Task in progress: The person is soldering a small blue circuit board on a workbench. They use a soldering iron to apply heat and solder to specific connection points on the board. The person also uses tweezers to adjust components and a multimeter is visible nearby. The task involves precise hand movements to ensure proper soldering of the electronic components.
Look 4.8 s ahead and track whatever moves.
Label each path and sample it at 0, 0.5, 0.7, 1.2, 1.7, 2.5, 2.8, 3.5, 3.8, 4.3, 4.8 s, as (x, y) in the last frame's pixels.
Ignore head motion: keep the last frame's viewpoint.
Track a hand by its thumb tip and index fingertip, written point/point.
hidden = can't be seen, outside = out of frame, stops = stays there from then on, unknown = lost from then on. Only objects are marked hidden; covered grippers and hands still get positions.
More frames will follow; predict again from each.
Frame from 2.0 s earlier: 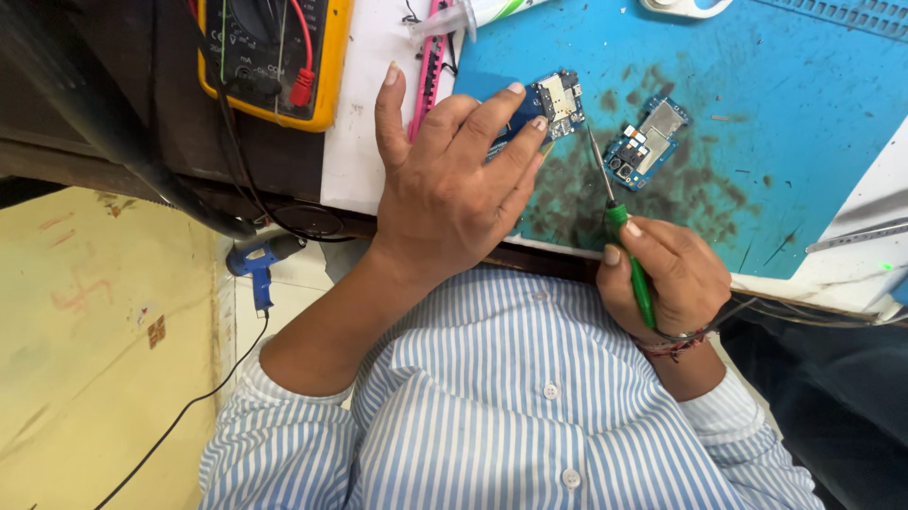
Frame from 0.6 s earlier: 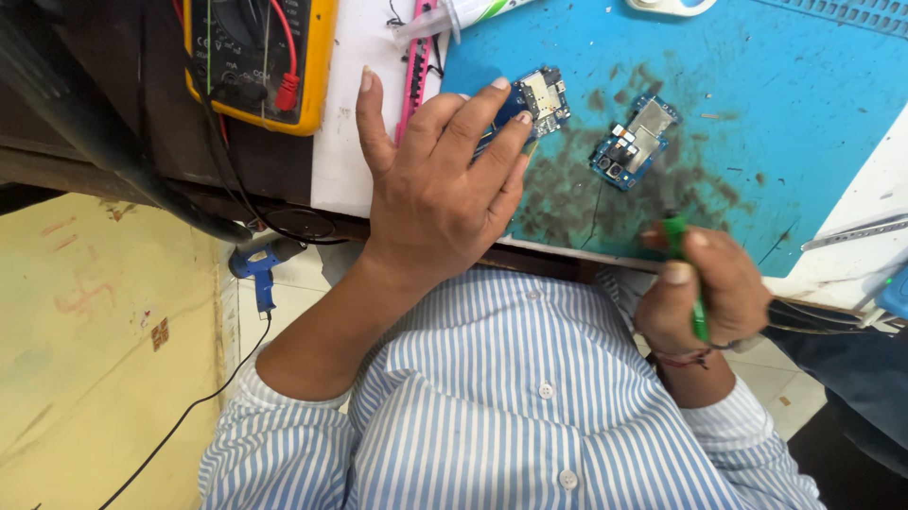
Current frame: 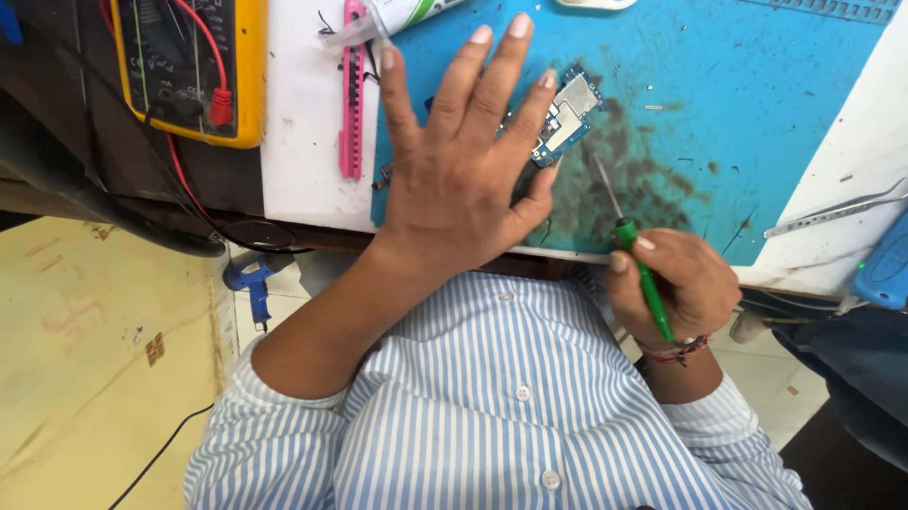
green-handled screwdriver: (630, 241) (619, 232) (617, 227) (615, 228) (615, 227) (617, 225) (619, 226) (615, 226) stops
left hand: (544, 171)/(538, 95) (536, 174)/(537, 125) (535, 174)/(542, 150) stops
right hand: (625, 245)/(642, 242) (609, 236)/(626, 233) (607, 235)/(624, 232) (606, 235)/(621, 233) (607, 234)/(624, 231) (611, 232)/(627, 229) (610, 233)/(627, 230) stops

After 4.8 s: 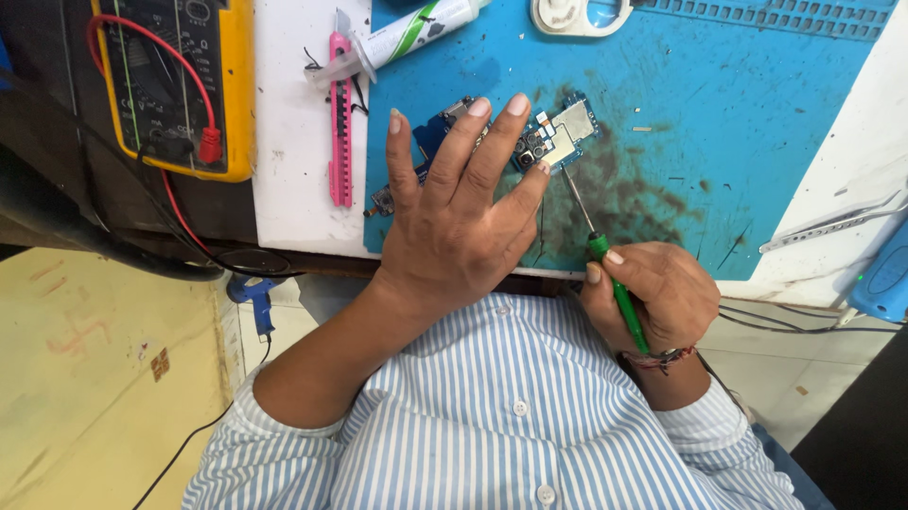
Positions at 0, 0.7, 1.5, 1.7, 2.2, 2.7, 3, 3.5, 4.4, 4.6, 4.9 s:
green-handled screwdriver: (602, 255) (605, 251) (616, 244) (615, 245) (602, 249) (550, 246) (546, 240) stops
long dark blue circuit board: (427, 143) (427, 143) (427, 143) (427, 143) (427, 143) (436, 152) (446, 147) stops
left hand: (526, 203)/(532, 181) (531, 201)/(532, 178) (528, 199)/(533, 176) (531, 199)/(533, 177) (531, 201)/(536, 176) (467, 193)/(467, 163) (461, 195)/(466, 158) (457, 193)/(458, 170) stops
right hand: (595, 256)/(612, 258) (597, 256)/(613, 256) (606, 252)/(622, 250) (607, 252)/(624, 249) (605, 255)/(618, 251) (547, 257)/(561, 249) (537, 250)/(551, 245) (533, 245)/(546, 242) (530, 244)/(538, 240) (531, 242)/(536, 241) (533, 244)/(545, 243)

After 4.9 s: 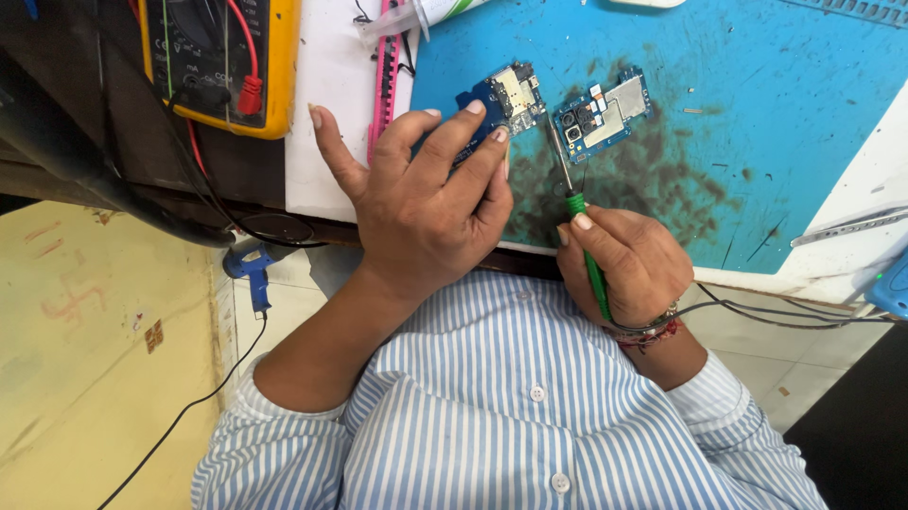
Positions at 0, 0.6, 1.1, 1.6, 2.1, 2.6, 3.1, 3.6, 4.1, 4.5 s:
green-handled screwdriver: (579, 213) (680, 216) (710, 217) (639, 237) (637, 234) (642, 233) (642, 231) (648, 227) stops
long dark blue circuit board: (488, 113) (484, 111) (481, 111) (465, 110) stops
left hand: (492, 165)/(496, 137) (494, 163)/(490, 138) (495, 162)/(489, 136) (562, 189)/(560, 166) (552, 190)/(563, 170) unknown
right hand: (565, 223)/(583, 220) (724, 238)/(707, 224) (767, 230)/(730, 234) (631, 243)/(651, 245) (628, 238)/(647, 238) (630, 237)/(650, 240) (634, 235)/(653, 236) stops

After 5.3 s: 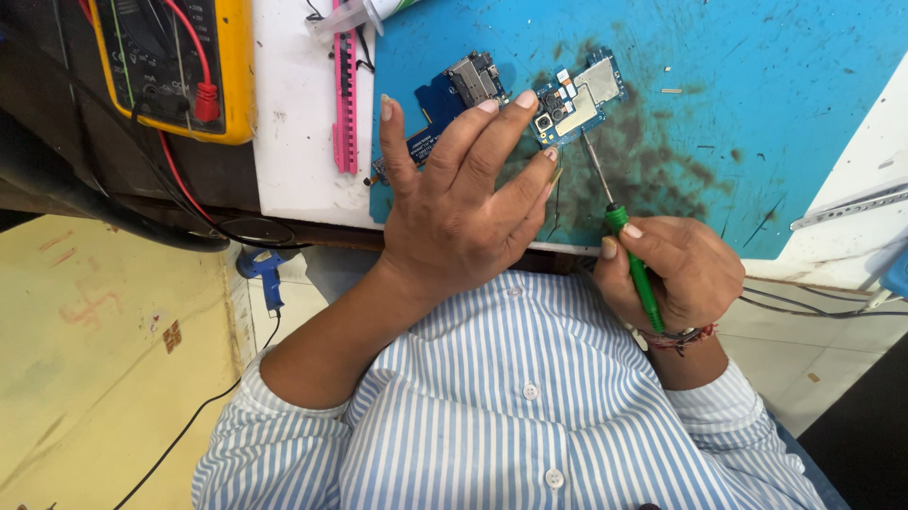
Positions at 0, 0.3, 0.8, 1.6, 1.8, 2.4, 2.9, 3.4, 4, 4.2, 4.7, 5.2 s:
green-handled screwdriver: (620, 227) (629, 228) (626, 233) (553, 239) (556, 239) (567, 243) (576, 246) (576, 247) (602, 247) (584, 253) (565, 255) (562, 253)
long dark blue circuit board: (436, 108) (436, 108) (460, 129) (448, 158) (447, 160) (459, 165) (455, 155) (452, 159) (492, 172) (471, 170) stops
left hand: (532, 185)/(540, 164) (502, 168)/(486, 108) (462, 151)/(446, 106) (470, 197)/(459, 163) (469, 198)/(459, 165) (464, 199)/(455, 154) (433, 156)/(451, 112) (461, 197)/(433, 110) (510, 227)/(496, 181) (497, 201)/(489, 173) (486, 208)/(493, 162) (487, 204)/(491, 159)
right hand: (610, 231)/(632, 234) (624, 234)/(641, 231) (615, 239)/(636, 237) (549, 246)/(561, 252) (547, 242)/(558, 252) (561, 249)/(577, 253) (568, 252)/(588, 256) (566, 254)/(588, 257) (594, 256)/(614, 254) (577, 259)/(599, 264) (560, 257)/(575, 267) (554, 256)/(567, 265)

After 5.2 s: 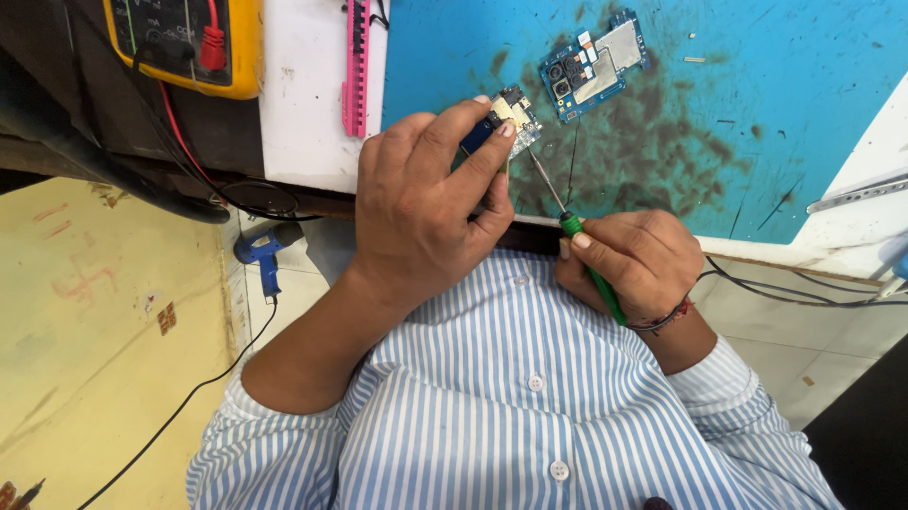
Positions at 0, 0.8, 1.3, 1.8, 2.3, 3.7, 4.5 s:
green-handled screwdriver: (573, 229) (617, 227) (637, 203) (635, 200) (634, 200) (632, 196) (651, 200)
long dark blue circuit board: (480, 133) (477, 132) (461, 113) stops
left hand: (499, 175)/(505, 126) (498, 178)/(497, 123) (568, 169)/(573, 117) (567, 169)/(572, 117) (567, 169)/(572, 117) (568, 168)/(570, 118) (567, 183)/(587, 127)
right hand: (564, 233)/(579, 240) (608, 230)/(628, 231) (626, 205)/(647, 208) (622, 205)/(645, 207) (621, 206)/(645, 207) (621, 201)/(648, 206) (640, 204)/(667, 203)

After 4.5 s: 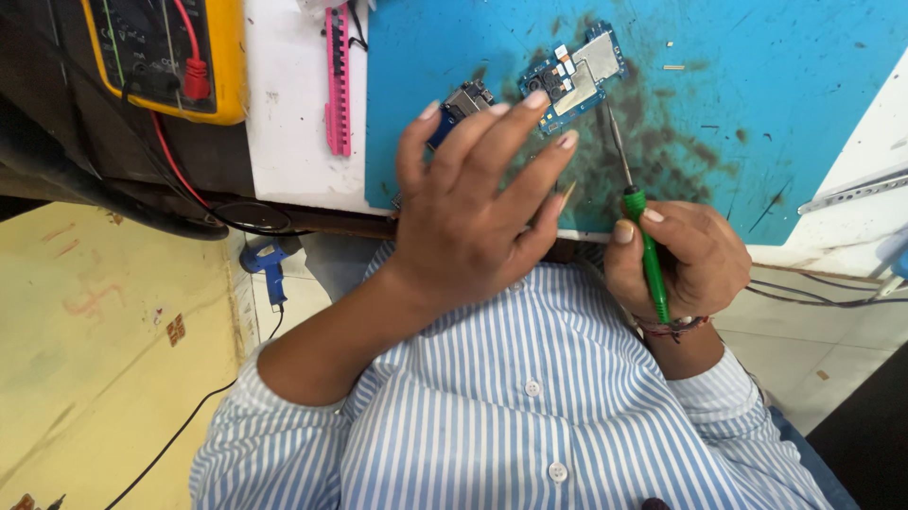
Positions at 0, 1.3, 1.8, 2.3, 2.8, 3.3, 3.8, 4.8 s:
green-handled screwdriver: (636, 210) (568, 192) (565, 190) (643, 212) (633, 208) (630, 205) stops
long dark blue circuit board: (445, 125) (450, 139) (448, 136) (426, 115) stops
left hand: (549, 196)/(566, 141) (456, 171)/(436, 112) (455, 173)/(432, 113) (511, 183)/(516, 132) (545, 147)/(547, 94) stops
right hand: (626, 213)/(651, 212) (559, 202)/(573, 182) (556, 202)/(572, 183) (632, 215)/(651, 204) (627, 213)/(642, 206) (622, 212)/(639, 206) stops

